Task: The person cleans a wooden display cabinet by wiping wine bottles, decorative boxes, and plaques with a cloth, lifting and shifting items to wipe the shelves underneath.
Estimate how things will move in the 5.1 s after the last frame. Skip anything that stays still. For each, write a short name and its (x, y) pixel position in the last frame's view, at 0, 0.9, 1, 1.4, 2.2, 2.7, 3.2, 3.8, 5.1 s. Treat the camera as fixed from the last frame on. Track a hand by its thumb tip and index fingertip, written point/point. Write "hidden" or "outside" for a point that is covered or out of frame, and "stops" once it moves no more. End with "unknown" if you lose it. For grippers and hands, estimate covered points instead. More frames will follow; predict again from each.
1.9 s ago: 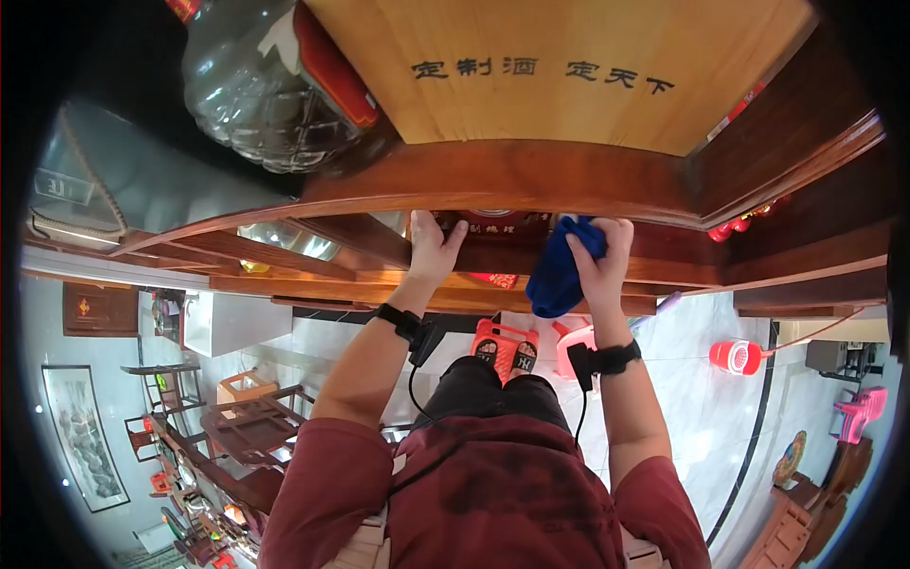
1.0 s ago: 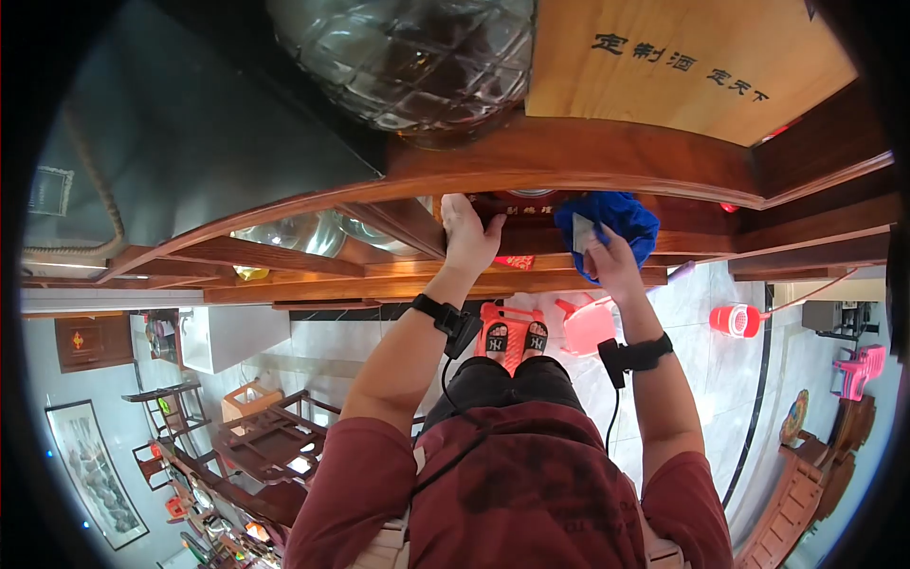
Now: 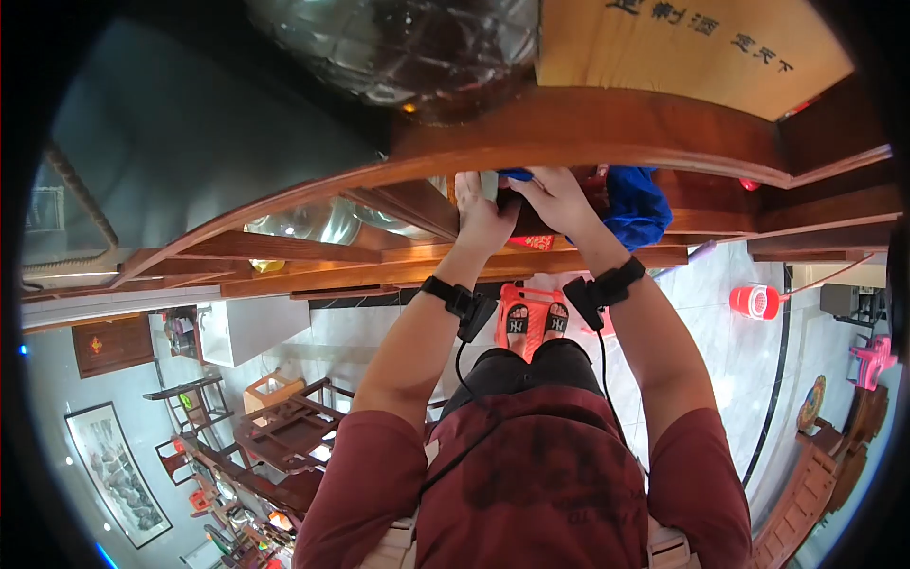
blue cleaning cloth: (633, 206) (618, 192) (618, 190) (642, 178) (533, 187) (650, 184) (645, 178) (646, 132) (610, 152)
dark red wooden plaque with round emblem: (532, 211) (532, 147) (532, 145) (528, 152) (551, 221) (546, 170) (532, 194) (526, 213) (501, 190)
left hand: (514, 196)/(495, 159) (518, 191)/(486, 162) (514, 187)/(488, 162) (514, 188)/(490, 159) (526, 204)/(518, 157) (501, 153)/(488, 144) (468, 144)/(460, 141) (417, 167)/(419, 166) (417, 163)/(417, 163)
right hand: (512, 174)/(509, 157) (660, 115)/(669, 103) (627, 193)/(651, 153) (660, 178)/(676, 151) (564, 181)/(556, 170) (698, 127)/(711, 118) (674, 151)/(667, 137) (604, 96)/(589, 89) (576, 111)/(561, 95)

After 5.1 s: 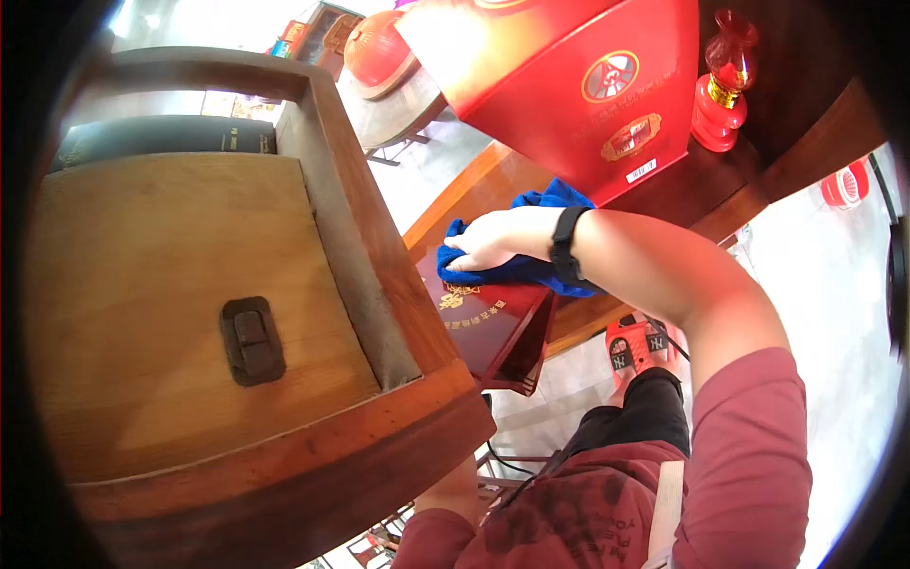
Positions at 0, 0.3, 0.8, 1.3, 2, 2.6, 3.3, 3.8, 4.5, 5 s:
blue cleaning cloth: (526, 256) (595, 251) (571, 278) (565, 292) (539, 206) (527, 182) (602, 308) (546, 325) (508, 444) (504, 434)
dark red wooden plaque with round emblem: (483, 316) (490, 309) (509, 337) (528, 366) (512, 360) (494, 326) (483, 330) (460, 329) (417, 359) (417, 359)
left hand: (399, 346)/(406, 337) (400, 345)/(407, 336) (400, 346)/(407, 336) (400, 339)/(407, 328) (421, 329)/(429, 318) (413, 327)/(418, 316) (435, 336)/(437, 324) (472, 340)/(428, 333) (466, 409)/(490, 399) (467, 403)/(481, 393)
right hand: (452, 267)/(452, 234) (531, 294)/(524, 259) (502, 335)/(484, 307) (529, 250)/(486, 233) (443, 237)/(425, 215) (539, 255)/(528, 219) (624, 305)/(589, 274) (588, 346)/(549, 329) (535, 444)/(501, 421) (530, 434)/(534, 439)

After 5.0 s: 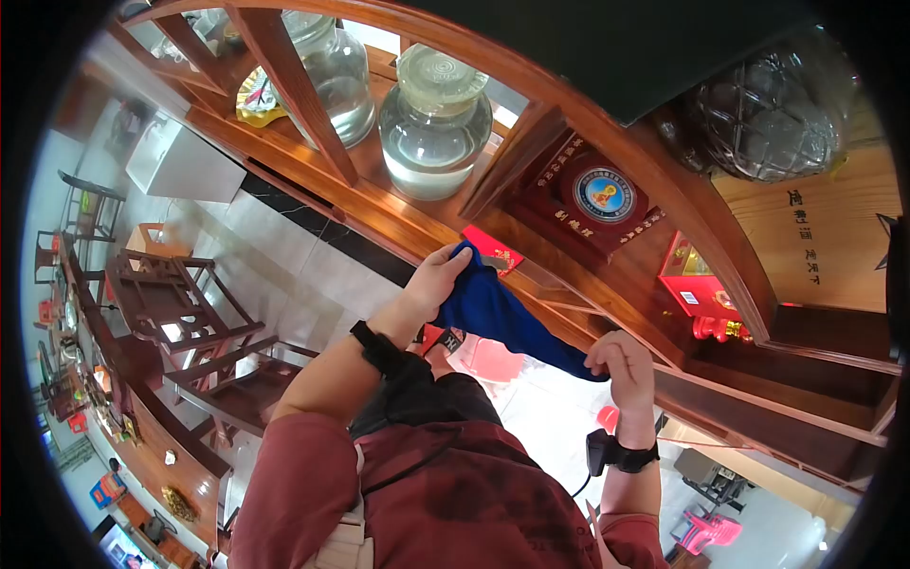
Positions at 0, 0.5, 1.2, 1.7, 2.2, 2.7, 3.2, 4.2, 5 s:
blue cleaning cloth: (505, 313) (501, 307) (540, 277) (531, 255) (537, 257) (559, 279) (556, 262) (595, 256) (589, 235)
dark red wooden plaque with round emblem: (597, 199) (597, 199) (597, 199) (599, 196) (600, 200) (600, 200) (600, 199) (598, 192) (573, 173)
left hand: (467, 243)/(483, 250) (482, 239)/(517, 249) (520, 248)/(514, 199) (523, 215)/(528, 170) (534, 208)/(529, 183) (540, 213)/(529, 181) (541, 233)/(529, 187) (590, 234)/(563, 190) (565, 206)/(558, 198)
right hand: (604, 345)/(590, 350) (522, 357)/(517, 347) (557, 275)/(565, 241) (551, 230)/(563, 205) (563, 248)/(574, 225) (618, 285)/(605, 267) (585, 257)/(597, 241) (627, 215)/(638, 200) (622, 190)/(624, 167)

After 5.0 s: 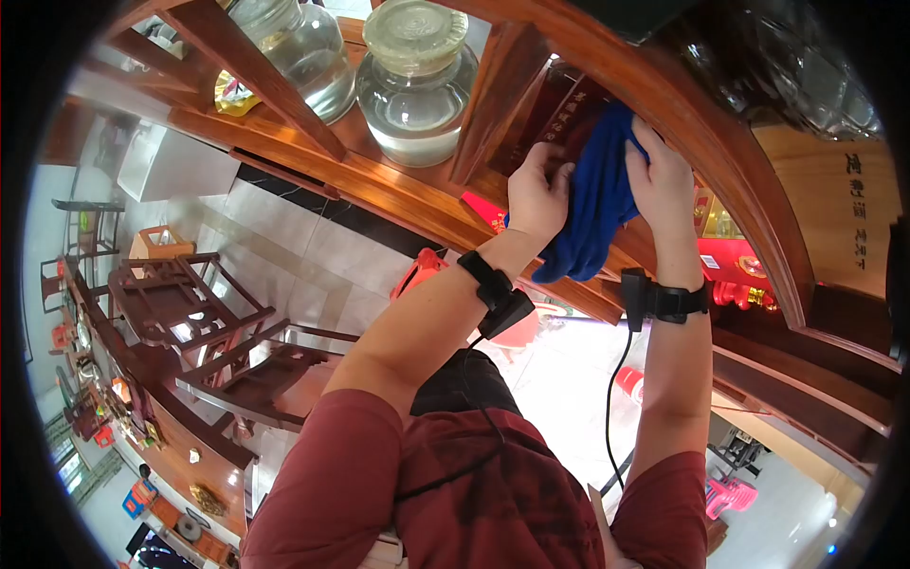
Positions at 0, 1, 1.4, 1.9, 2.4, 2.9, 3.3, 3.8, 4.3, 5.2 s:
blue cleaning cloth: (597, 196) (583, 225) (544, 238) (450, 266) (451, 262) (461, 232) (419, 252) (439, 190) (377, 155) (420, 264)
dark red wooden plaque with round emblem: (574, 125) (607, 154) stops
left hand: (568, 164)/(560, 155) (566, 169)/(551, 172) (544, 255)/(532, 223) (445, 265)/(464, 260) (466, 278)/(478, 253) (452, 204)/(456, 204) (412, 206)/(422, 195) (474, 176)/(447, 149) (459, 134)/(443, 142) (437, 226)/(439, 227)
right hand: (633, 143)/(633, 117) (607, 215)/(628, 190) (557, 204)/(574, 165) (533, 179)/(533, 155) (494, 244)/(485, 228) (478, 225)/(475, 200) (622, 228)/(651, 208) (611, 224)/(643, 200) (604, 224)/(608, 208) (528, 220)/(538, 210)

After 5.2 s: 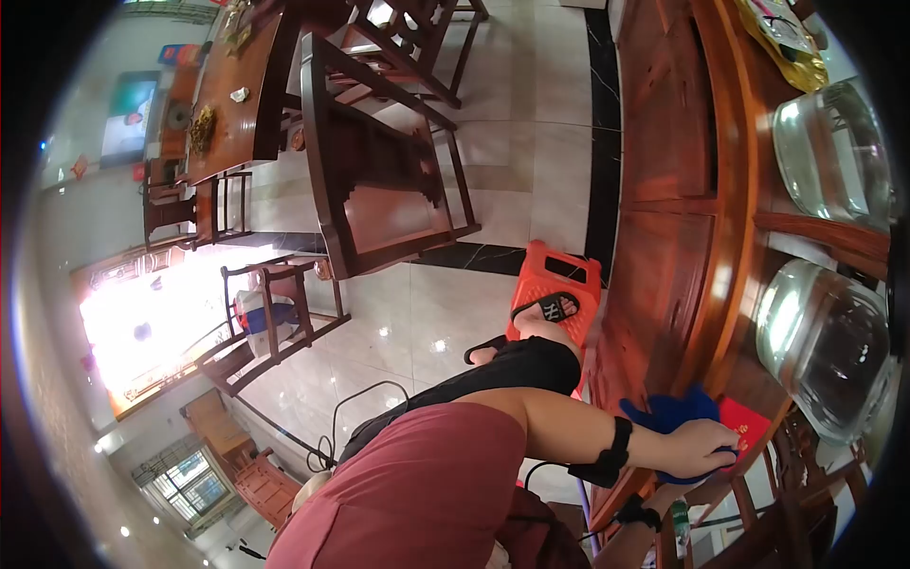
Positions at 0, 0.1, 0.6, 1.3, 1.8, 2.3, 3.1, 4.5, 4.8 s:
blue cleaning cloth: (671, 422) (653, 403) (601, 410) (437, 471) (434, 387) (484, 338) (613, 554) (704, 513) (696, 518)
red merit certificate booklet: (742, 428) (742, 428) (742, 428) (742, 428) (742, 428) (652, 466) outside outside outside
left hand: (728, 460)/(723, 451) (711, 445)/(704, 435) (629, 401)/(626, 404) (432, 468)/(451, 476) (440, 364)/(449, 367) (487, 318)/(491, 321) outside outside/(753, 556) outside/(738, 566)
right hand: (700, 462)/(707, 460) (701, 454)/(710, 452) (690, 470)/(706, 471) (592, 480)/(602, 480) (690, 463)/(695, 457) (634, 467)/(642, 461) outside outside outside

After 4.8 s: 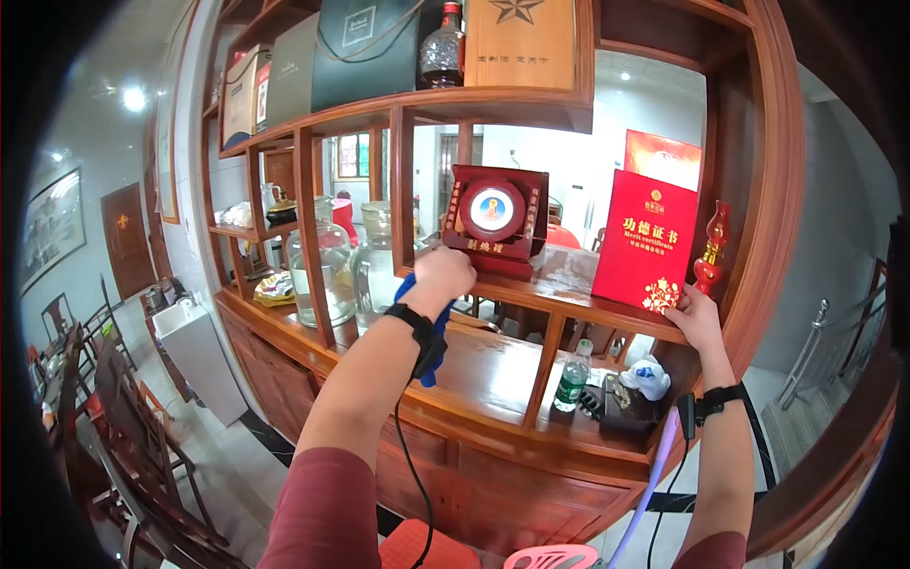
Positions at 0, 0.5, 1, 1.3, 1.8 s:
blue cleaning cloth: (427, 334) (482, 356) (437, 329) (446, 452) outside
red merit certificate booklet: (646, 243) (645, 241) (646, 247) (640, 276) hidden
left hand: (469, 266)/(465, 265) (517, 279)/(515, 277) (439, 268)/(418, 258) (433, 371)/(437, 379) outside
right hand: (670, 313)/(680, 273) (670, 310)/(678, 273) (684, 301)/(696, 269) (666, 379)/(665, 357) outside

